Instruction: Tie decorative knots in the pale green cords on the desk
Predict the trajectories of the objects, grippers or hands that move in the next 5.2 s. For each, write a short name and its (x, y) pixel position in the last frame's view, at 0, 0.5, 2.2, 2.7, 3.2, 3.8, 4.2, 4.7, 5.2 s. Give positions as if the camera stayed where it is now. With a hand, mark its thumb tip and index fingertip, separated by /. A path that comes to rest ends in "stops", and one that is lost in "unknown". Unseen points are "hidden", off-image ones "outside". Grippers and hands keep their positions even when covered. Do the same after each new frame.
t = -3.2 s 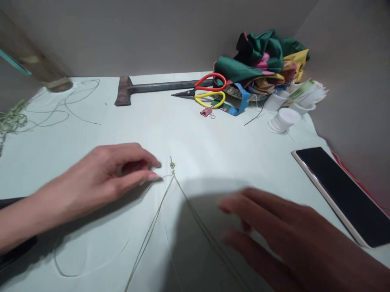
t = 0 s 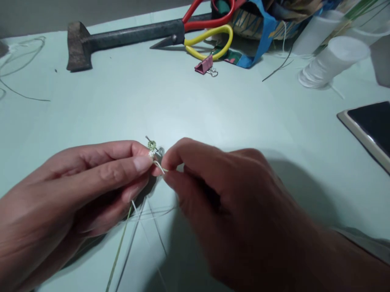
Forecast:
pale green and white knotted cords: (154, 161) (154, 163) (155, 162) (152, 163) (153, 159) (154, 158) (149, 159) (152, 159) (142, 167)
left hand: (147, 161)/(144, 154) (157, 168)/(143, 183) unknown
right hand: (144, 200)/(142, 177) (177, 177)/(168, 191) (187, 187)/(202, 199) (187, 194)/(191, 192) (191, 193)/(197, 198) (180, 184)/(182, 192) (177, 180)/(151, 196) (171, 214)/(153, 229) unknown

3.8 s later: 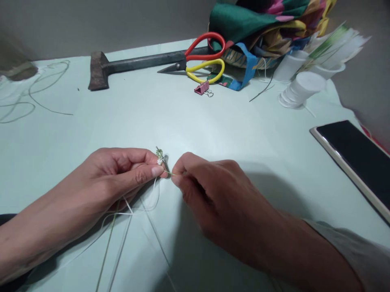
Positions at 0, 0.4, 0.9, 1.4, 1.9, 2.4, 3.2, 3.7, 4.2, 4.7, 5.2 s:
pale green and white knotted cords: (161, 164) (158, 164) (159, 165) (153, 171) (157, 168) (163, 168) (160, 168) (159, 169) (163, 171) stops
left hand: (164, 164)/(153, 188) (165, 166)/(149, 189) (169, 169)/(154, 189) (170, 168)/(157, 184) (173, 175)/(158, 185) (171, 171)/(155, 185) (162, 171)/(153, 185) (160, 171)/(151, 163) (158, 174)/(155, 184) (158, 173)/(165, 182) unknown
right hand: (183, 185)/(184, 191) (182, 180)/(160, 193) (175, 210)/(160, 223) (169, 272)/(159, 279) (208, 86)/(212, 94) (199, 118)/(197, 129) (173, 174)/(175, 189) (175, 170)/(172, 185) (174, 171)/(171, 187) (174, 168)/(171, 185) (176, 171)/(173, 188)

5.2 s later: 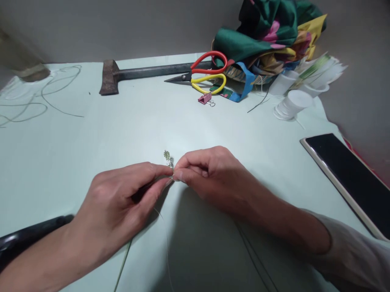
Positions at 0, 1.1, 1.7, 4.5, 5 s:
right hand: (182, 173)/(179, 188) (236, 201)/(216, 208) (247, 214)/(223, 217) unknown

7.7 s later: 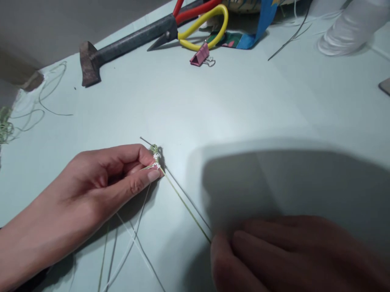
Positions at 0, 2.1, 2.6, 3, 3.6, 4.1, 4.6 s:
pale green and white knotted cords: (159, 166) (159, 163) (167, 159) (170, 157) (154, 184) (144, 196) (150, 190)
left hand: (164, 168)/(152, 180) (160, 164)/(158, 173) (169, 155)/(169, 151) (172, 153)/(171, 145) (171, 153)/(170, 144) (174, 155)/(169, 144) (168, 151)/(158, 137)

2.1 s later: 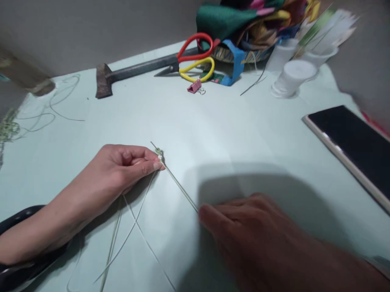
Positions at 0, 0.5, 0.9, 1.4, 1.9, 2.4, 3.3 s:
pale green and white knotted cords: (162, 162) (166, 161) (168, 160) (159, 176) (153, 182) (156, 179) (158, 173)
left hand: (163, 163)/(159, 171) (169, 157)/(167, 155) (171, 156)/(169, 150) (171, 156)/(169, 150) (173, 157)/(168, 149) (167, 155)/(160, 144) (118, 185)/(149, 172)
right hand: (232, 243)/(220, 255) (175, 221)/(142, 210) outside/(171, 291) outside outside outside unknown

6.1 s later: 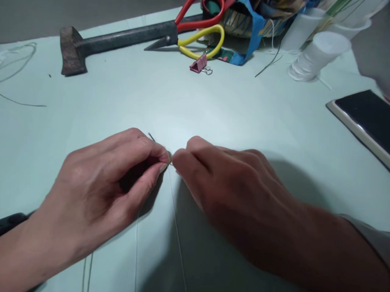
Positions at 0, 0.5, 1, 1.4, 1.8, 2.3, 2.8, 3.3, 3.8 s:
pale green and white knotted cords: (170, 163) (167, 165) (166, 165) (161, 163) (161, 163) (162, 170) (160, 178) (150, 250) hidden
left hand: (163, 165)/(171, 157) (161, 161)/(161, 168) (154, 162)/(160, 163) (135, 181)/(125, 173) (138, 176)/(130, 163) (142, 189)/(134, 180) (145, 202)/(137, 196) unknown
right hand: (186, 164)/(183, 184) (204, 172)/(187, 200) (183, 162)/(184, 174) (179, 186)/(185, 171) (184, 189)/(189, 166) (183, 208)/(192, 187) (183, 218)/(204, 211) (163, 270)/outside unknown

